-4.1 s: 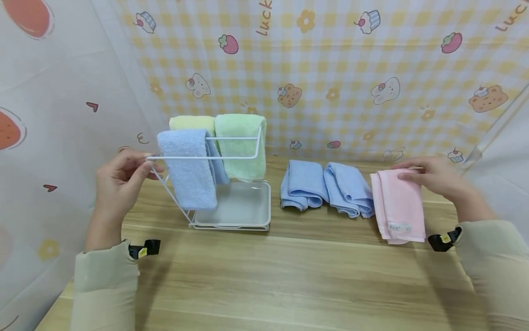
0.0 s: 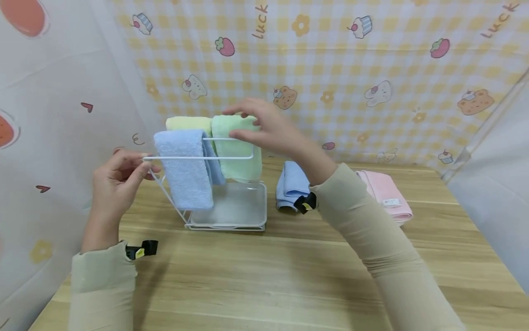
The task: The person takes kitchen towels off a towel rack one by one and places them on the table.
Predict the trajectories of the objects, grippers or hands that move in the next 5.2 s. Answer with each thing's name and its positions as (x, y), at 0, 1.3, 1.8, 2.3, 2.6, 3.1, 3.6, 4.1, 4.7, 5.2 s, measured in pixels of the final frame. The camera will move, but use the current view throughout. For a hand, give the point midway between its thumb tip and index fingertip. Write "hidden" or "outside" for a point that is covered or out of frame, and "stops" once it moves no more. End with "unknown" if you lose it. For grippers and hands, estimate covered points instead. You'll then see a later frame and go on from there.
light blue towel: (186, 169) (186, 169) (192, 170) (197, 168) (197, 169) (197, 169) (197, 166) (194, 162) (202, 155) (220, 146)

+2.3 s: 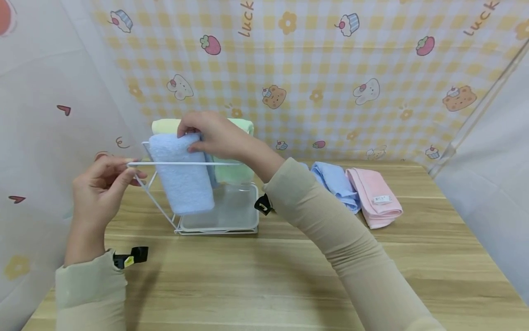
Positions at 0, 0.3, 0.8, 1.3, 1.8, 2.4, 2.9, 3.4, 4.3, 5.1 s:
light blue towel: (184, 172) (184, 172) (184, 172) (183, 170) (180, 165) (189, 158) (207, 148) (217, 135) (245, 110) (274, 105)
right hand: (178, 143) (180, 142) (180, 139) (180, 135) (183, 129) (198, 126) (227, 117) (246, 109) (284, 95) (317, 98)

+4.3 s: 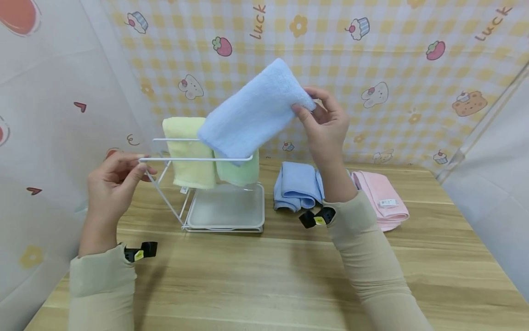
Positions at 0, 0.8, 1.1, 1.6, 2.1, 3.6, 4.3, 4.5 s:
light blue towel: (256, 110) (284, 106) (292, 110) (306, 118) (316, 135) (302, 219) (303, 239) (302, 234)
right hand: (294, 97) (327, 100) (334, 103) (346, 108) (352, 124) (321, 188) (315, 205) (314, 202)

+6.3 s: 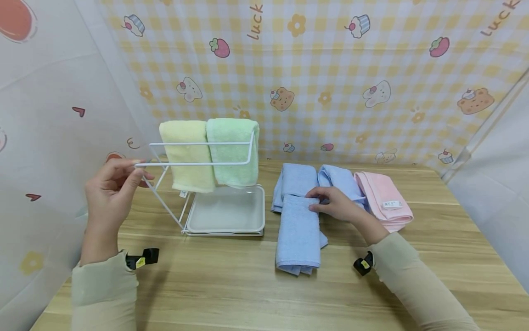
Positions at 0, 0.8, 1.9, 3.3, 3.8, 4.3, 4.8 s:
light green towel: (234, 153) (234, 153) (234, 153) (234, 153) (235, 150) (234, 146) (238, 137)
right hand: (305, 204) (305, 194) (267, 138) (227, 126) (228, 123) (232, 117) (245, 108)

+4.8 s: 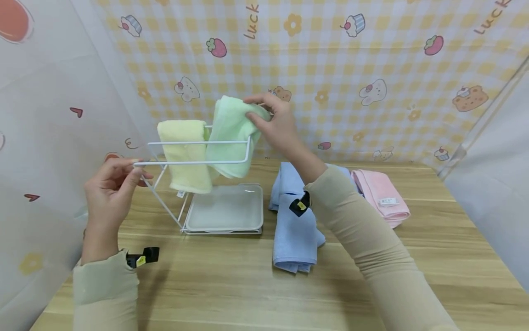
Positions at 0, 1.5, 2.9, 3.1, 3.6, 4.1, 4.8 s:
light green towel: (236, 136) (258, 116) (316, 140) (325, 154) (340, 186) (352, 213) (349, 242)
right hand: (242, 107) (290, 99) (344, 117) (350, 128) (360, 154) (364, 181) (355, 210)

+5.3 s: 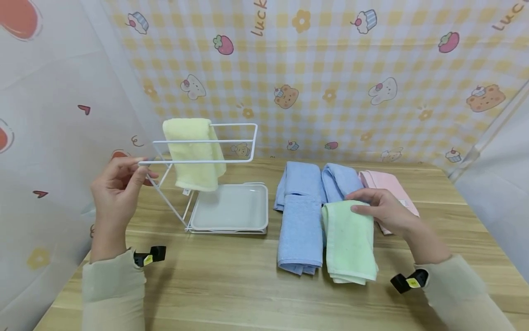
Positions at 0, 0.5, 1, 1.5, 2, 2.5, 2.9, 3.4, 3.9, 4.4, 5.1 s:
light green towel: (350, 242) (346, 241) (344, 256) stops
pale yellow towel: (193, 154) (193, 154) (193, 154) (193, 154) (193, 154) (193, 154) (193, 154) (193, 154) (201, 153) (205, 153) (219, 147)
right hand: (348, 206) (342, 203) (348, 198) (334, 173) (284, 135) (225, 116) (195, 119) (189, 127) (200, 126) (202, 124) (221, 114)

